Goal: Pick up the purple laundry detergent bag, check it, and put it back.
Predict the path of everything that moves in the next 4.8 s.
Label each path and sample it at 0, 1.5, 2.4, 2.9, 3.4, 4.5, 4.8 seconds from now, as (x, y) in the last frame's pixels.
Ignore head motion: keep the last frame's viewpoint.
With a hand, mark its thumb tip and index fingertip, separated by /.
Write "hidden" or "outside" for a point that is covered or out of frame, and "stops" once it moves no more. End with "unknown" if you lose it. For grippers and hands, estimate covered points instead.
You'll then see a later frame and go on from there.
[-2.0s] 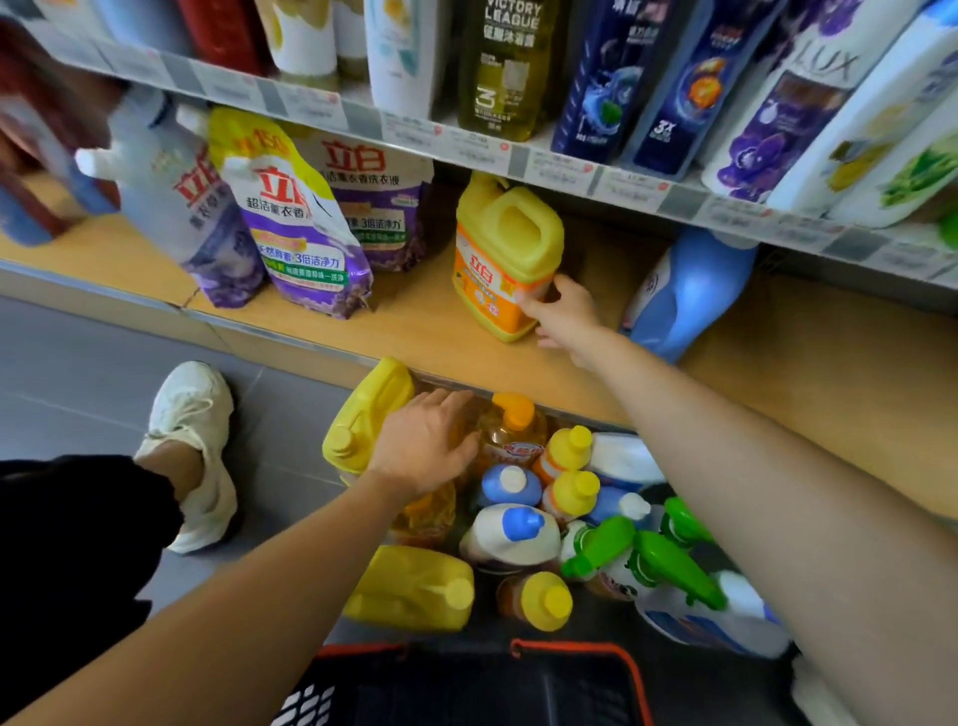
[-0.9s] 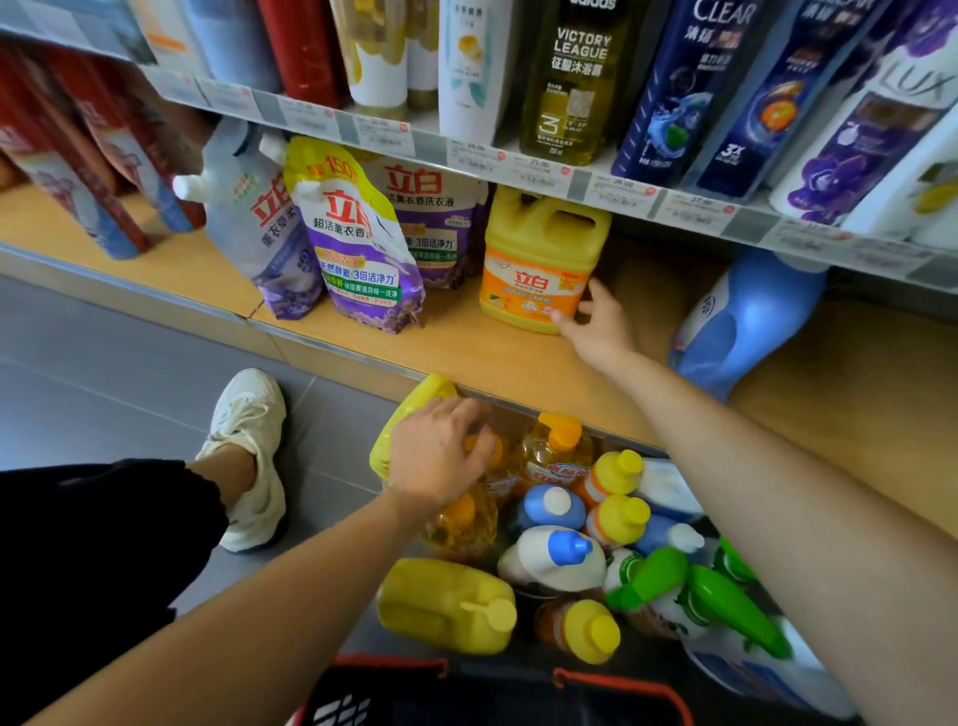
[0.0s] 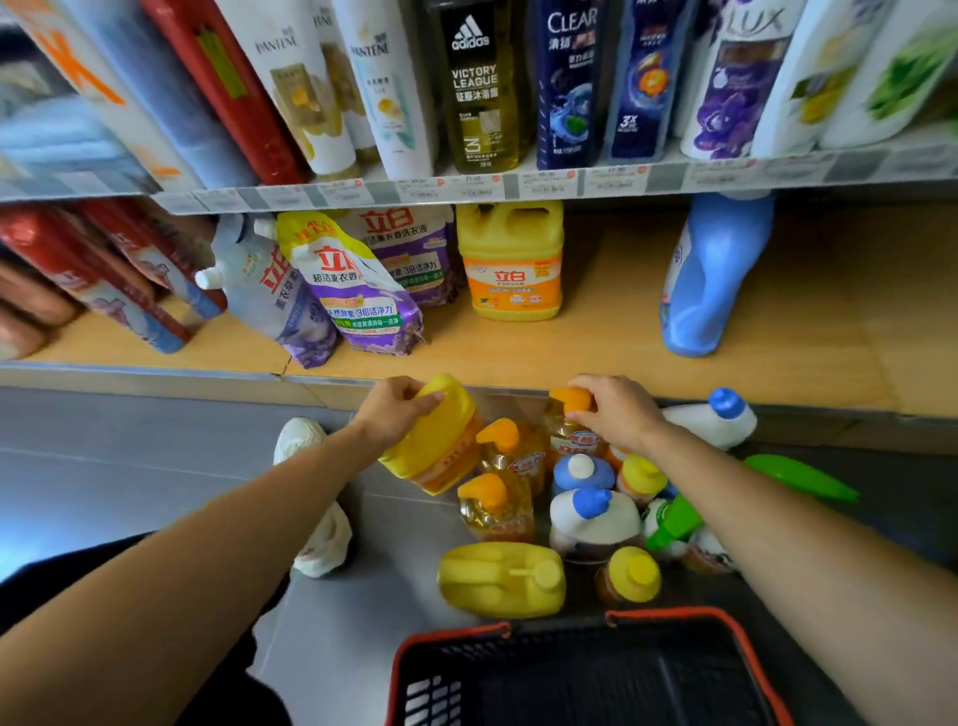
yellow dish soap jug: (434, 437) (515, 293) (512, 284) stops
orange pump bottle: (573, 424) (609, 362) (678, 287) (645, 282) (605, 235) (605, 235) hidden
orange pump bottle: (512, 454) (512, 454) (522, 450) (526, 396) (538, 353) (603, 287) (615, 231)
left hand: (441, 391)/(431, 397) (487, 307)/(508, 237) (518, 431)/(514, 424) (530, 391)/(525, 365) (551, 323)/(544, 303) (490, 500)/(485, 477) (504, 477)/(505, 454)
right hand: (564, 414)/(565, 386) (609, 342)/(604, 322) (609, 304)/(629, 275) (617, 321)/(657, 266) (625, 338)/(625, 307) (603, 296)/(627, 298) (674, 313)/(703, 322)

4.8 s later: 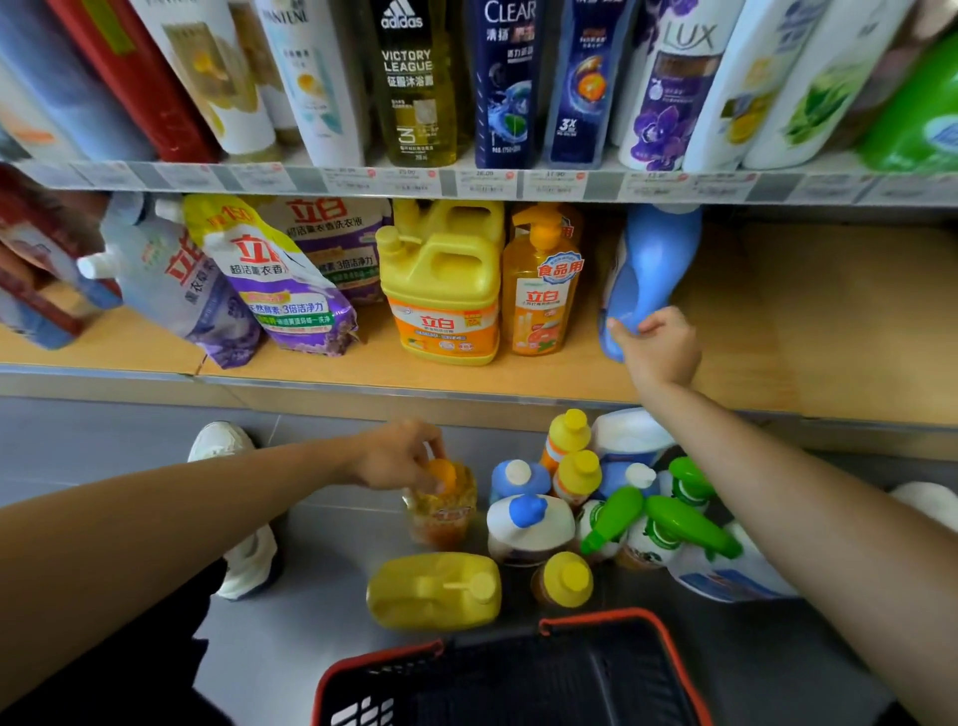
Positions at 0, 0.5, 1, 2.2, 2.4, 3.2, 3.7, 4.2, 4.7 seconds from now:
orange pump bottle: (440, 501) (490, 370) (563, 325) (567, 339) (578, 331) stops
small blue bottle with white cap: (519, 481) (519, 481) (519, 481) (519, 481) (519, 481) (494, 470) (492, 464) (490, 453) (542, 391)
slim orange bottle with yellow cap: (576, 479) (576, 479) (576, 479) (576, 479) (576, 479) (587, 460) (568, 480) stops
left hand: (440, 487)/(442, 462) (503, 342)/(496, 317) (568, 292)/(556, 267) (581, 333)/(589, 308) (587, 420)/(596, 400) (488, 450)/(497, 446) (500, 458)/(493, 433) (487, 426)/(502, 407) (535, 359)/(553, 325)
right hand: (610, 319)/(637, 329) (648, 310)/(673, 300) (709, 294)/(724, 287) (639, 405)/(632, 381) (640, 434)/(625, 399) (600, 440)/(595, 419) (603, 487)/(579, 454) (659, 489)/(647, 459) (639, 488)/(625, 469)

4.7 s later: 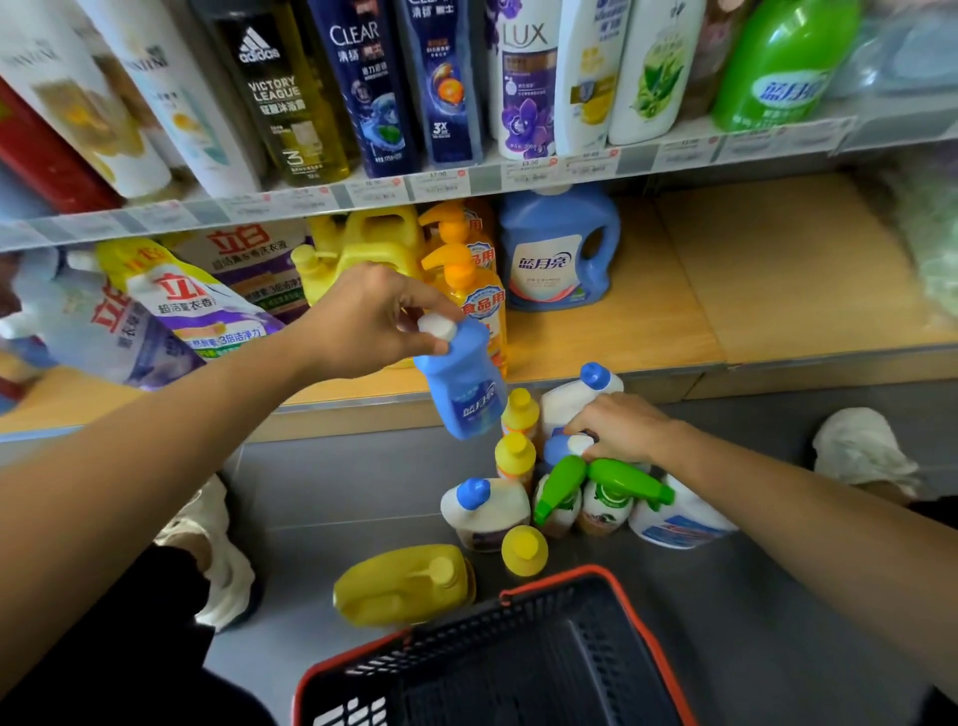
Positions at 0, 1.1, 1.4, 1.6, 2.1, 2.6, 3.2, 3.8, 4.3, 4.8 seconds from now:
small blue bottle with white cap: (461, 377) (558, 315) (554, 319) (551, 319) (547, 318) (546, 321) (534, 305) stops
small blue bottle with white cap: (569, 448) (668, 319) (675, 279) (646, 296) (619, 311) (608, 310) (600, 297) stops
slim orange bottle with yellow cap: (519, 413) (519, 413) (519, 413) (519, 413) (519, 413) (519, 413) (519, 422) (445, 433) (311, 376) (283, 336)
slim orange bottle with yellow cap: (515, 460) (515, 460) (515, 460) (515, 460) (515, 460) (515, 460) (515, 460) (515, 460) (468, 426) (355, 343)
left hand: (444, 348)/(458, 314) (547, 281)/(570, 263) (542, 286)/(567, 273) (549, 289)/(557, 247) (550, 291)/(556, 252) (547, 298)/(562, 253) (517, 422)/(537, 404) (435, 412)/(452, 391) (270, 353)/(277, 325) (248, 310)/(268, 281)
right hand: (583, 455)/(569, 440) (681, 269)/(674, 261) (686, 244)/(681, 237) (655, 267)/(661, 265) (618, 286)/(604, 244) (598, 274)/(610, 263) (586, 404)/(570, 366) (531, 467)/(504, 427) (455, 403)/(470, 394) (348, 300)/(368, 296)

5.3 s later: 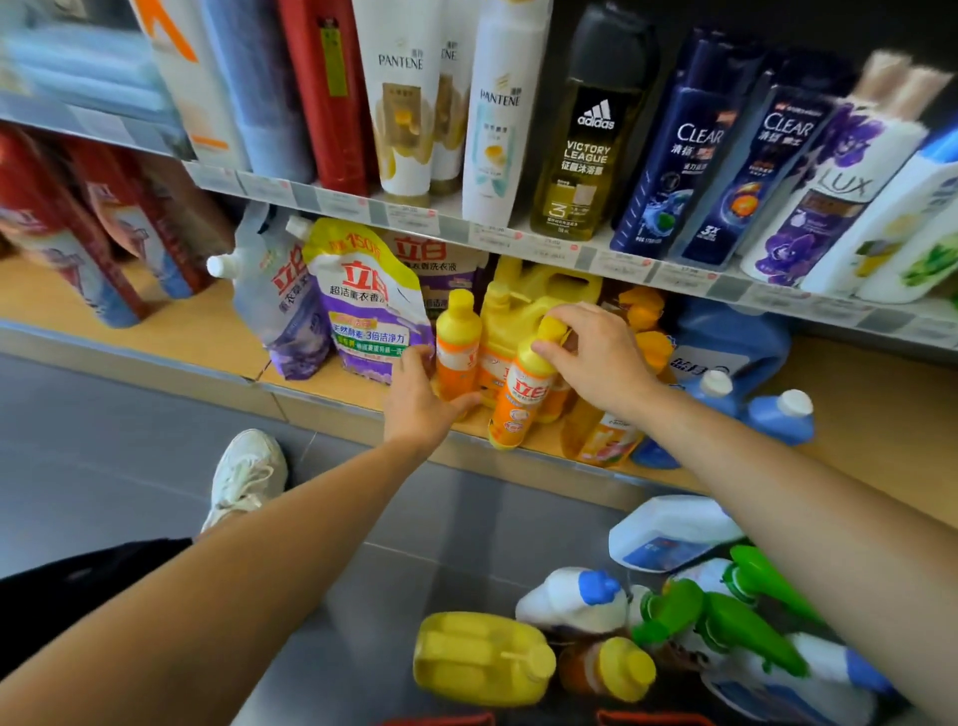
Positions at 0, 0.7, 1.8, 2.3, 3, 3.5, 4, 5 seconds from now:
slim orange bottle with yellow cap: (457, 347) (456, 325) (459, 258) (459, 258) hidden hidden hidden hidden
slim orange bottle with yellow cap: (525, 383) (508, 379) (442, 337) (464, 321) (468, 313) stops
purple laundry detergent bag: (371, 302) (371, 302) (371, 302) (371, 302) (371, 302) (371, 316) (358, 385) (682, 426)
left hand: (480, 397)/(433, 359) (460, 366)/(440, 351) (430, 369)/(444, 342) (470, 359)/(449, 330) (330, 269)/(279, 217) (319, 279)/(300, 271) (328, 296)/(317, 278) (617, 295)/(628, 307)
right hand: (533, 341)/(541, 324) (526, 331)/(530, 316) (446, 289)/(464, 268) (521, 354)/(530, 287) (523, 356)/(531, 291) (511, 356)/(529, 286) (490, 370)/(515, 298) (801, 461)/(788, 460)

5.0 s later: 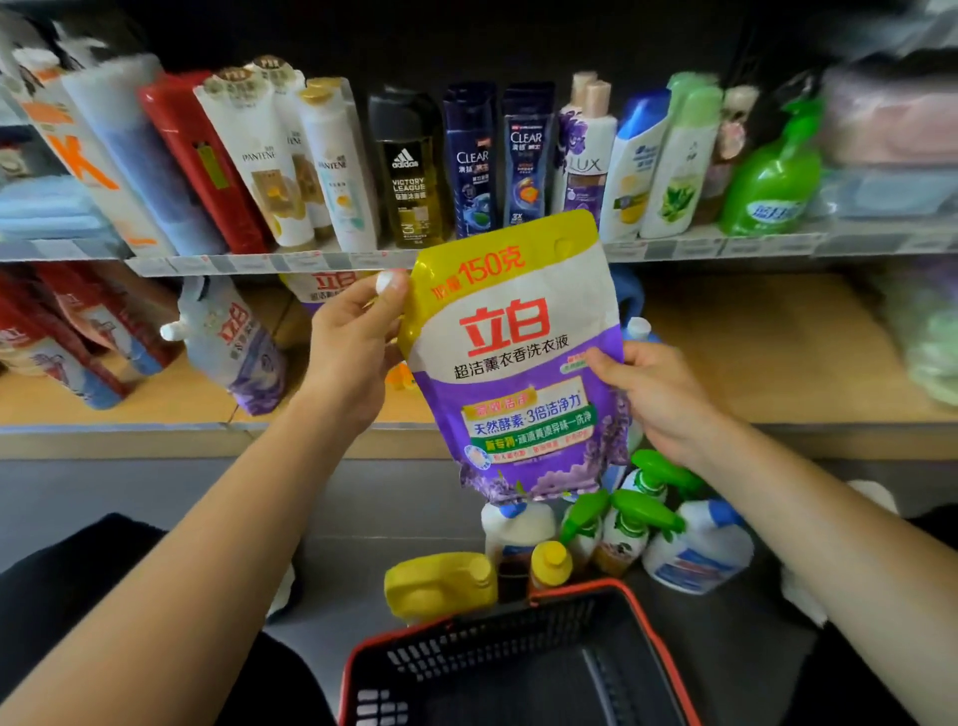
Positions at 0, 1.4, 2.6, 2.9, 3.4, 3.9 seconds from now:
purple laundry detergent bag: (519, 359) (629, 454) (618, 433) (571, 447) (577, 483) (567, 409)
left hand: (401, 277)/(423, 283) (558, 380)/(574, 359) (559, 408)/(556, 402) (563, 398)/(552, 430) (594, 418)/(586, 434) (560, 340)/(556, 338)
right hand: (585, 358)/(573, 360) (595, 383)/(595, 391) (608, 347)/(614, 353) (614, 324)/(631, 291) (581, 352)/(583, 331) (627, 349)/(611, 314)

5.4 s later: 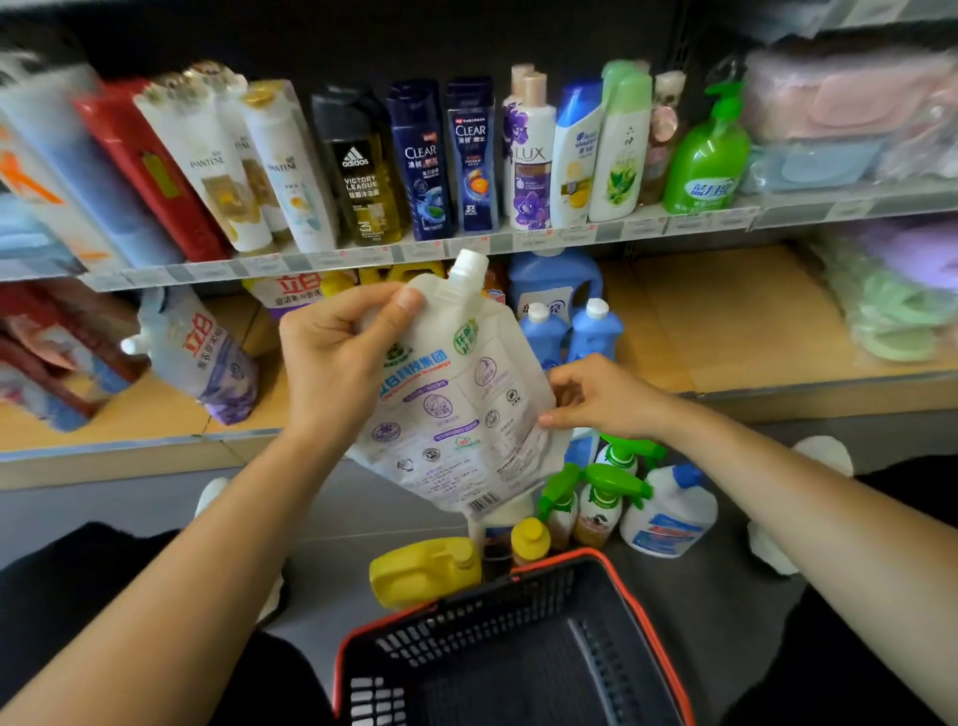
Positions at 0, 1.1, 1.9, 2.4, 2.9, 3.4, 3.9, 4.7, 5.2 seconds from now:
purple laundry detergent bag: (454, 397) (461, 419) (499, 376) (541, 412) (564, 428) (568, 421) (550, 409) (385, 423) (281, 490)
left hand: (406, 288)/(414, 279) (468, 364)/(464, 361) (396, 364)/(396, 363) (382, 388)/(417, 333) (512, 446)/(538, 378) (442, 411)/(436, 394) (482, 467)/(483, 431) (327, 417)/(323, 447) (251, 450)/(253, 465)
right hand: (536, 424)/(536, 412) (520, 411)/(503, 328) (547, 381)/(566, 305) (570, 381)/(585, 352) (575, 385)/(588, 363) (585, 377)/(596, 348) (570, 332)/(596, 313) (471, 351)/(477, 342) (373, 520)/(355, 473)

